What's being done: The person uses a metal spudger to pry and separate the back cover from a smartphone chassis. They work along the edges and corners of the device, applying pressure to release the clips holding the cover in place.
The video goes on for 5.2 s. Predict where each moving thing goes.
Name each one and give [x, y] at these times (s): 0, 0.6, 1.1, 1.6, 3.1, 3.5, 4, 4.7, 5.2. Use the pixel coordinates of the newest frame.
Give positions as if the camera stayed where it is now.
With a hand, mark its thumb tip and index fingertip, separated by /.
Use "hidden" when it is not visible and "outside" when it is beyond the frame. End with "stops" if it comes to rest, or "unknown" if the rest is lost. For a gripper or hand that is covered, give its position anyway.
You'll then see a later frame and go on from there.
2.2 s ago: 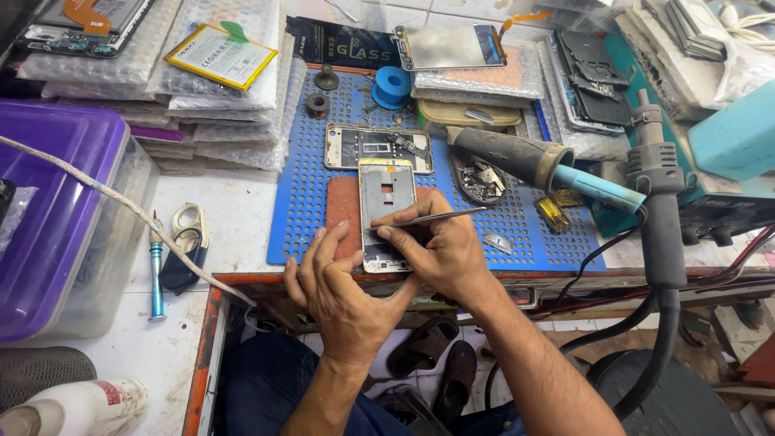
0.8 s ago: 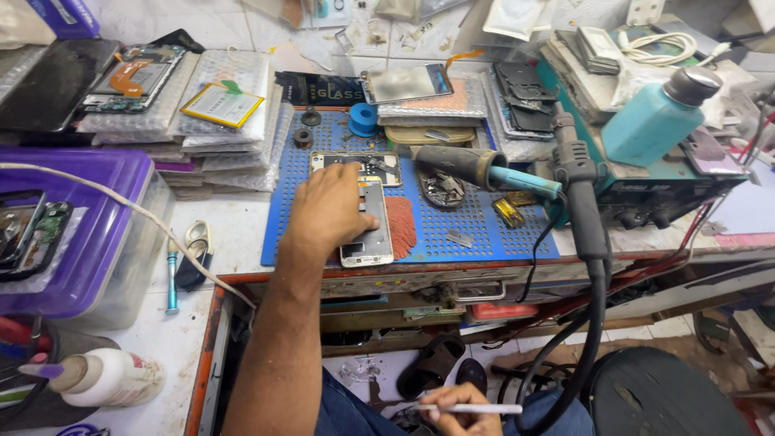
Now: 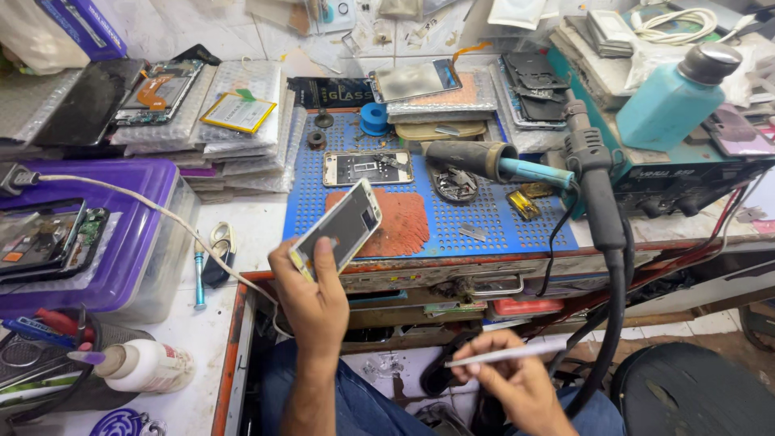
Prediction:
thin metal spudger: [506, 354] [420, 210] [416, 212] [417, 219] [418, 220] [413, 221] [415, 216] [418, 215] [414, 222]
left hand: [327, 238]/[312, 232] [334, 248]/[309, 239] [339, 258]/[318, 247] [338, 256]/[317, 246] [332, 254]/[310, 246] [334, 258]/[313, 251] stops
right hand: [477, 368]/[477, 352] [386, 216]/[395, 207] [386, 220]/[398, 213] [383, 223]/[396, 214] [381, 226]/[395, 219] [383, 228]/[396, 221] [385, 228]/[398, 221] [385, 227]/[399, 220] [381, 234]/[394, 228]

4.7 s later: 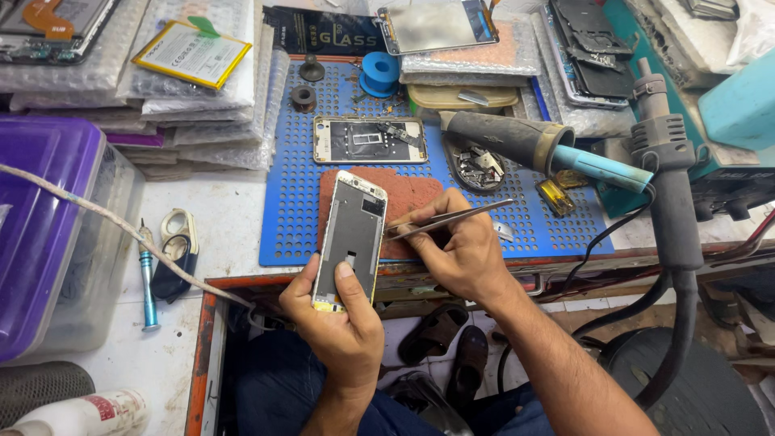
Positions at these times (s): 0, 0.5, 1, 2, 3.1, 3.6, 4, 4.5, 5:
thin metal spudger: [451, 219] [445, 229] [446, 227] [439, 244] [439, 238] [447, 231] stops
right hand: [406, 232]/[425, 224] [402, 242]/[420, 235] [407, 235]/[422, 227] [401, 255]/[415, 243] [401, 246]/[419, 237] [403, 240]/[417, 233] [405, 230]/[424, 225] [403, 234]/[420, 226] [406, 239]/[420, 230]

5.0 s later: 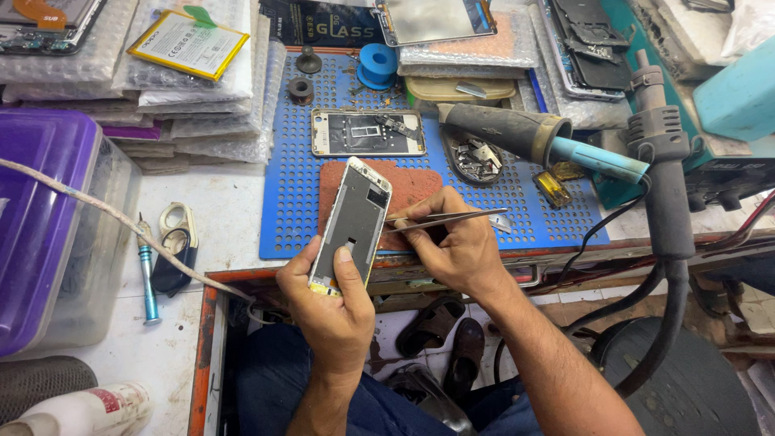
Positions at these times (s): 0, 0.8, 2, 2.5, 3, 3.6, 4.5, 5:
white phone chassis with gray plate: [350, 226] [347, 231] [354, 229] [356, 230] stops
thin metal spudger: [444, 220] [441, 239] [441, 228] [444, 229] [443, 230] [438, 230] [439, 233] [445, 233]
left hand: [347, 256]/[317, 244] [345, 258]/[313, 246] [352, 259]/[321, 247] [355, 259]/[324, 249] [356, 260]/[325, 250] [359, 260]/[328, 249] [367, 261]/[342, 255] [363, 260]/[335, 252]

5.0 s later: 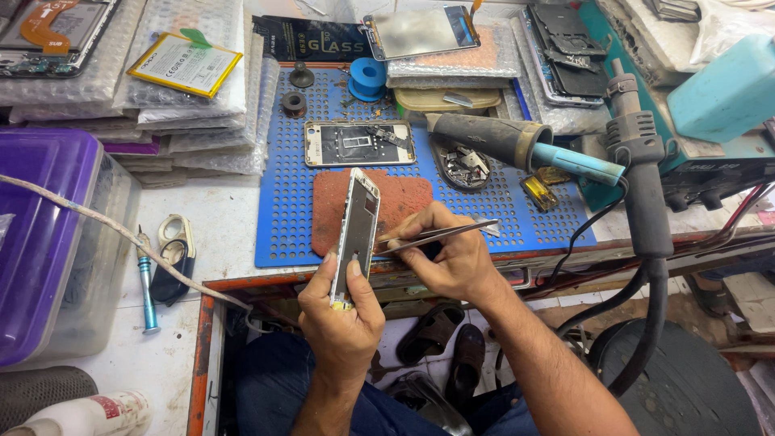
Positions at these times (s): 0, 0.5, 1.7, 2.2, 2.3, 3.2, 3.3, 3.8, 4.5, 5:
white phone chassis with gray plate: [355, 237] [353, 255] [345, 235] [345, 230] stops
thin metal spudger: [436, 237] [498, 218] [435, 211] [438, 222] [437, 219] [438, 207] stops
left hand: [358, 266]/[330, 259] [353, 290]/[315, 277] [339, 249]/[312, 218] stops
right hand: [398, 244]/[415, 234] [453, 216]/[470, 206] [399, 231]/[412, 212] [399, 234]/[412, 220] [398, 236]/[411, 223] [402, 228]/[417, 215] stops

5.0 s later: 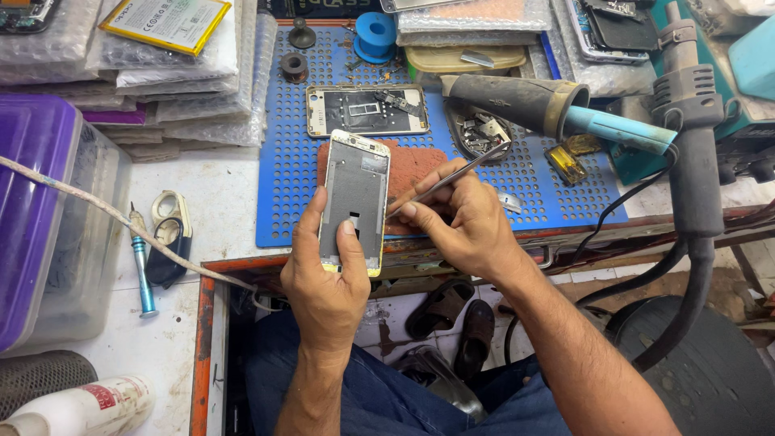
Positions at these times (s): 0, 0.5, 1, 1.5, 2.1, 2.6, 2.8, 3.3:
right hand: [412, 207]/[425, 189] [411, 204]/[427, 187] [407, 207]/[427, 190] [409, 208]/[430, 192] [409, 211]/[429, 194] [410, 209]/[430, 193] [409, 211]/[425, 196] [415, 217]/[423, 205]

